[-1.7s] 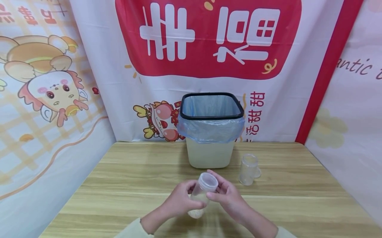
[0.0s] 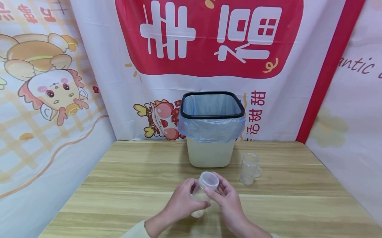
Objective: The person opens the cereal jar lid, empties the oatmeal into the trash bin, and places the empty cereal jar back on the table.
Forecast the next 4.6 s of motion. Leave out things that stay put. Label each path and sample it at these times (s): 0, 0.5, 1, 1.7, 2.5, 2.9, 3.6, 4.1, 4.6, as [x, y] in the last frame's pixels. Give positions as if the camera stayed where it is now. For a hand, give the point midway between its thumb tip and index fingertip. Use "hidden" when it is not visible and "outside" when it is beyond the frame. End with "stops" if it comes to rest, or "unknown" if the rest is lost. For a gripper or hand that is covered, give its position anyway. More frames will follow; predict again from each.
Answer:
round translucent jar lid: [209, 179] [216, 174] [230, 168] [254, 163] [275, 159] [268, 169] [269, 179] hidden hidden
left hand: [204, 194] [204, 194] [201, 193] [197, 193] [195, 193] stops
right hand: [207, 179] [213, 173] [226, 169] [250, 162] [271, 158] [265, 169] [269, 180] [268, 182] [264, 184]

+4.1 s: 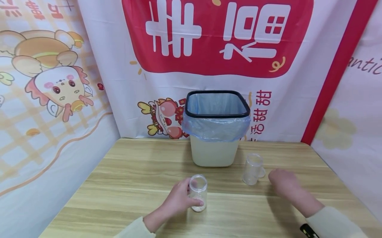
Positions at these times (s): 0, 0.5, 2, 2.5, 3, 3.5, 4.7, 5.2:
clear plastic cereal jar: [199, 193] [199, 193] [199, 193] [199, 193] [201, 193] [205, 192] [210, 193] [210, 192]
left hand: [197, 193] [198, 193] [198, 192] [197, 187] [198, 185] [200, 185] [201, 191] [202, 191]

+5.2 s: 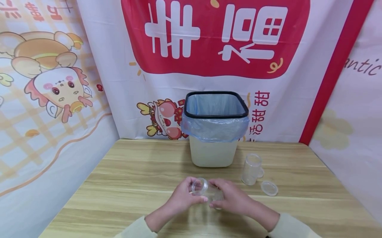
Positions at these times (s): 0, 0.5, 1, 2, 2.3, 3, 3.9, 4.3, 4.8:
clear plastic cereal jar: [209, 192] [210, 192] [215, 190] [225, 180] [227, 178] [232, 171] [245, 129] [249, 107] [250, 89]
left hand: [201, 191] [202, 190] [195, 170] [193, 122] [195, 116] [197, 114] [196, 113] unknown
right hand: [205, 193] [206, 193] [210, 191] [221, 182] [223, 180] [228, 172] [240, 132] [244, 110] [245, 93]

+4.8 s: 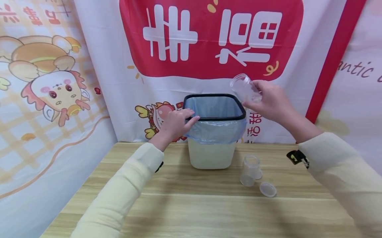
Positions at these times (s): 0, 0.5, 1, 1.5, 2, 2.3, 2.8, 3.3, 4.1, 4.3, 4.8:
clear plastic cereal jar: [247, 91] [241, 88] [231, 93] [229, 96] [229, 98] [229, 99] [228, 99] [228, 99] [225, 98] stops
right hand: [242, 95] [236, 91] [231, 95] [229, 98] [226, 100] [228, 101] [227, 102] [225, 101] [220, 100] stops

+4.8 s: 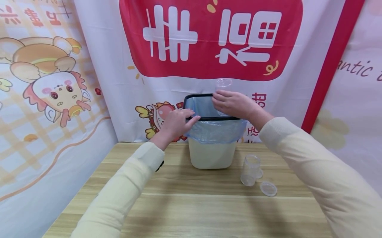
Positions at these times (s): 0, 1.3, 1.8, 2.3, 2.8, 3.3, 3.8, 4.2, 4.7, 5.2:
clear plastic cereal jar: [223, 97] [224, 88] [224, 84] [225, 83] [224, 87] [226, 93] [231, 89] [235, 89] [237, 92] [244, 96]
right hand: [220, 101] [221, 94] [220, 91] [221, 91] [221, 93] [223, 98] [226, 93] [230, 93] [235, 93] [240, 96]

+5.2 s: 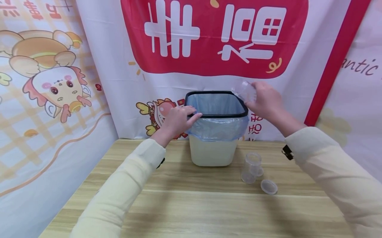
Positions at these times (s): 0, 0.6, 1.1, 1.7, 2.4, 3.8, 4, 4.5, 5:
clear plastic cereal jar: [247, 94] [259, 97] [268, 104] [280, 125] [282, 146] [278, 162] stops
right hand: [243, 94] [252, 100] [263, 107] [275, 126] [276, 145] [272, 164] [273, 164] [275, 162] [280, 153]

